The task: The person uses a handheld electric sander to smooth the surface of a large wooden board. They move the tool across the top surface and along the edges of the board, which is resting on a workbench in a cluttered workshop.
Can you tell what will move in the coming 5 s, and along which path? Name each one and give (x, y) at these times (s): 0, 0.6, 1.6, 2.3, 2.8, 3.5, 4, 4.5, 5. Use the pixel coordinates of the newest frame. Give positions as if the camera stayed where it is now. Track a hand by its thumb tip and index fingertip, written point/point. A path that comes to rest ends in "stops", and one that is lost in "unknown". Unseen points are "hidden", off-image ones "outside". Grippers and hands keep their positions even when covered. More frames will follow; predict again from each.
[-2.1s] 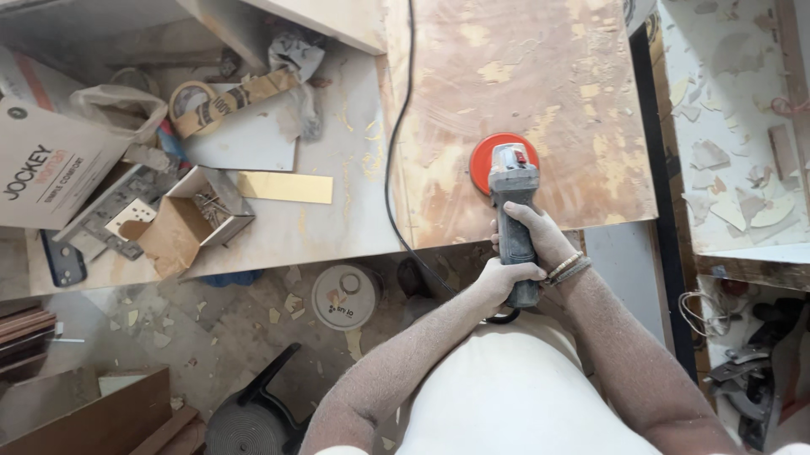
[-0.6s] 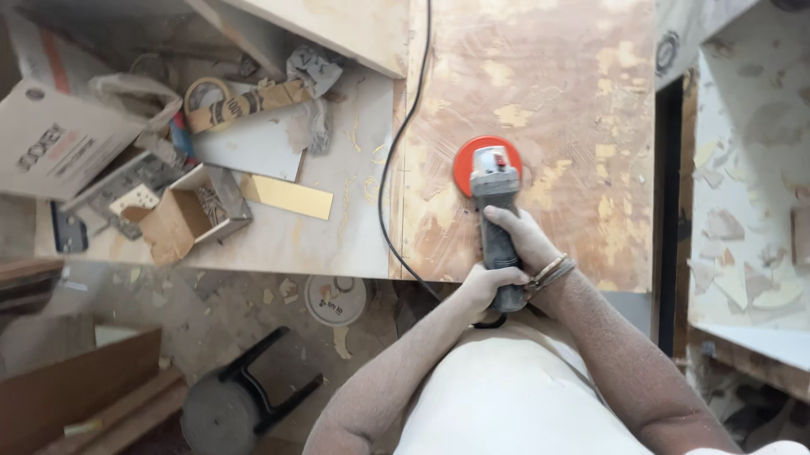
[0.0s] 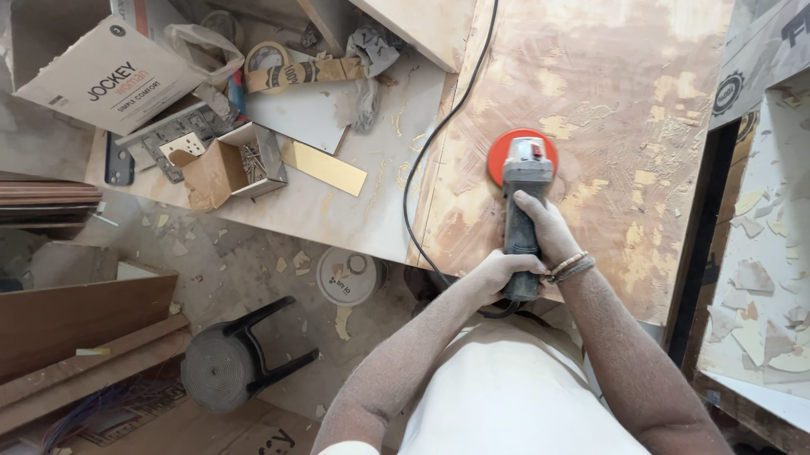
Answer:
grey corded sander with orange disc: (525, 196) (507, 173) (558, 166) (556, 167) (618, 151) (637, 166) (635, 215) (537, 231) (622, 243)
left hand: (540, 266)/(543, 268) (522, 238)/(526, 241) (565, 238)/(565, 242) (571, 235)/(573, 239) (622, 221)/(619, 225) (637, 239)/(632, 244) (631, 288)/(626, 289) (543, 299)/(544, 300) (619, 314)/(618, 315)
right hand: (521, 195)/(512, 197) (502, 168)/(495, 177) (555, 163)/(542, 170) (555, 161)/(543, 170) (618, 146)/(599, 153) (638, 162)/(614, 172) (637, 213)/(610, 224) (533, 227)/(525, 231) (623, 240)/(601, 243)

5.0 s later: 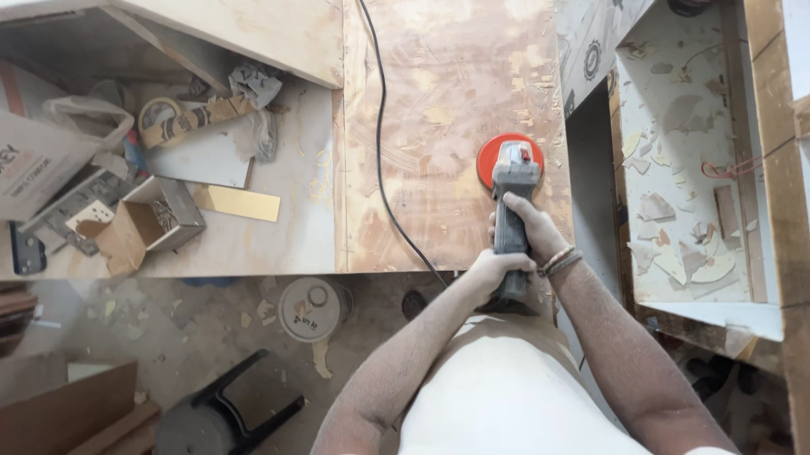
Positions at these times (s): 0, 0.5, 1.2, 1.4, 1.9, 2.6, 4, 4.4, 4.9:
grey corded sander with orange disc: (513, 200) (500, 157) (533, 246) (533, 271) (512, 295) (457, 253) (504, 213) (493, 172) (516, 168)
left hand: (528, 263)/(530, 266) (532, 217)/(532, 225) (548, 314)/(549, 314) (545, 338)/(546, 337) (514, 366)/(515, 361) (485, 321)/(487, 317) (521, 279)/(521, 280) (524, 232)/(525, 234) (537, 233)/(534, 234)
right hand: (510, 196)/(498, 205) (497, 155)/(489, 171) (531, 244)/(517, 253) (531, 270)/(517, 276) (507, 297)/(497, 293) (452, 258)/(449, 261) (499, 217)/(487, 225) (491, 172)/(482, 184) (513, 168)/(501, 176)

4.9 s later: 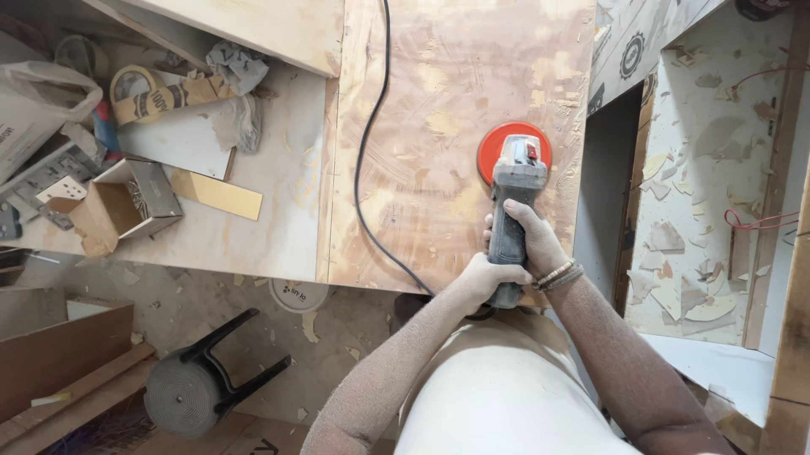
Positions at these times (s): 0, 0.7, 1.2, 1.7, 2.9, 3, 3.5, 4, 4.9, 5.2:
grey corded sander with orange disc: (515, 200) (522, 123) (497, 105) (514, 170) (481, 276) (489, 293) (510, 306) (504, 272) (443, 257) (442, 296)
left hand: (525, 274)/(523, 272) (530, 198)/(527, 202) (513, 178)/(514, 183) (526, 244)/(524, 241) (449, 349)/(451, 342) (447, 362)/(451, 354) (429, 346)/(438, 330) (426, 315)/(434, 306) (387, 319)/(398, 308) (341, 348)/(327, 305)
right hand: (511, 203)/(497, 205) (517, 124)/(501, 138) (493, 105)/(480, 119) (511, 171)/(498, 177) (467, 283)/(459, 276) (475, 298)/(466, 289) (490, 306)/(492, 293) (487, 271)/(491, 260) (424, 260)/(420, 251) (432, 304)/(428, 289)

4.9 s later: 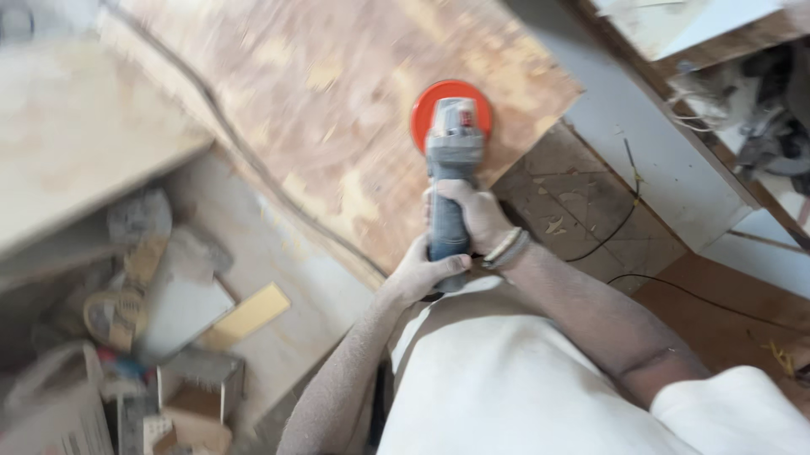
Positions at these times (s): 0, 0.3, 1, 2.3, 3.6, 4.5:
grey corded sander with orange disc: (452, 167) (486, 194) (588, 187) (462, 254) (549, 189) (545, 153)
left hand: (468, 260)/(467, 244) (460, 319)/(416, 303) (458, 308)/(397, 287) (507, 329)/(502, 314) (627, 239)/(617, 231) (518, 257)/(502, 223)
right hand: (440, 185)/(431, 183) (485, 208)/(470, 203) (601, 193)/(568, 171) (457, 271)/(450, 265) (553, 203)/(540, 201) (535, 165)/(523, 156)

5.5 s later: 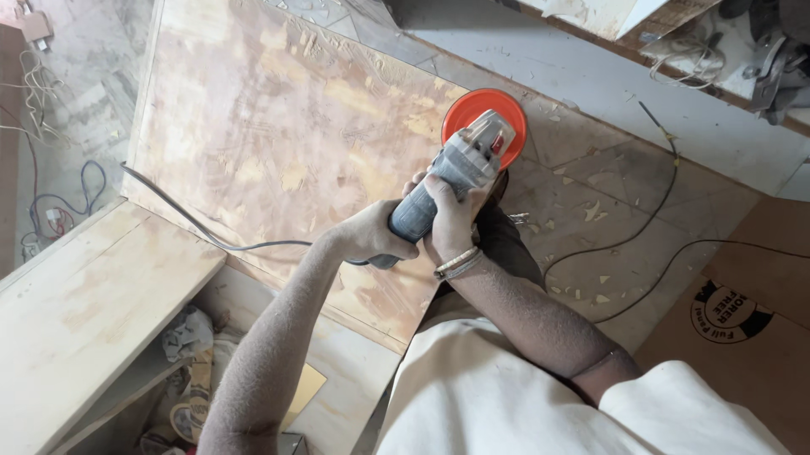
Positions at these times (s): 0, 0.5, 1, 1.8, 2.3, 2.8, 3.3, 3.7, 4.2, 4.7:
grey corded sander with orange disc: (454, 172) (450, 142) (440, 132) (422, 128) (403, 118) (387, 111) (363, 102) (346, 92) (320, 82) (290, 70)
left hand: (415, 255)/(417, 231) (413, 233)/(419, 213) (415, 223)/(423, 202) (406, 221)/(411, 204) (397, 214)/(399, 199) (384, 205)/(387, 190) (366, 197)/(370, 183) (353, 187)/(357, 171) (333, 177)/(339, 165) (309, 163)/(316, 152)
right hand: (427, 182)/(431, 172) (424, 147)/(426, 145) (415, 133)/(416, 137) (395, 136)/(398, 136) (377, 128)/(383, 127) (361, 121)/(367, 123) (337, 113)/(345, 115) (321, 103)/(329, 106) (297, 95)/(306, 97) (269, 83)/(281, 86)

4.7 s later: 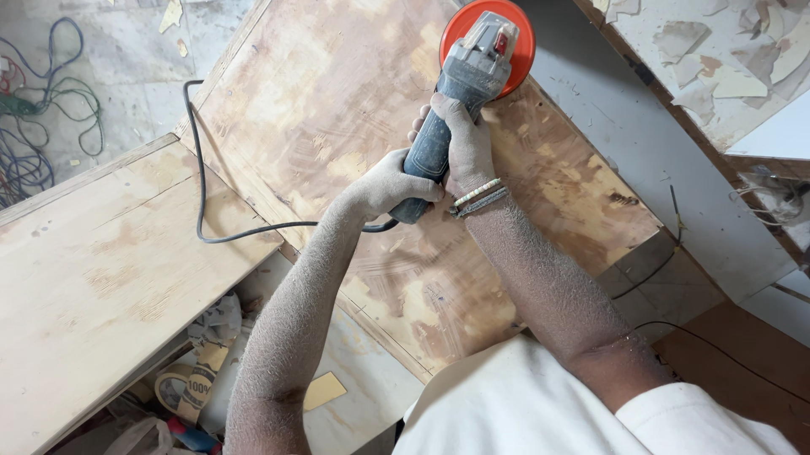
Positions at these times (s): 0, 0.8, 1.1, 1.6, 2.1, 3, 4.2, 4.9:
grey corded sander with orange disc: (462, 91) (412, 74) (432, 125) (506, 175) (435, 87) outside (415, 88) (454, 75)
left hand: (440, 196)/(443, 180) (410, 178)/(414, 164) (424, 223)/(426, 212) (468, 268)/(471, 242) (419, 187)/(421, 170) (357, 99)/(366, 90) (409, 180)/(415, 175) (432, 171)/(436, 161)
right hand: (438, 99)/(437, 99) (388, 83)/(390, 88) (406, 136)/(407, 133) (488, 182)/(479, 171) (417, 90)/(414, 89) outside (398, 82)/(389, 95) (437, 68)/(427, 78)

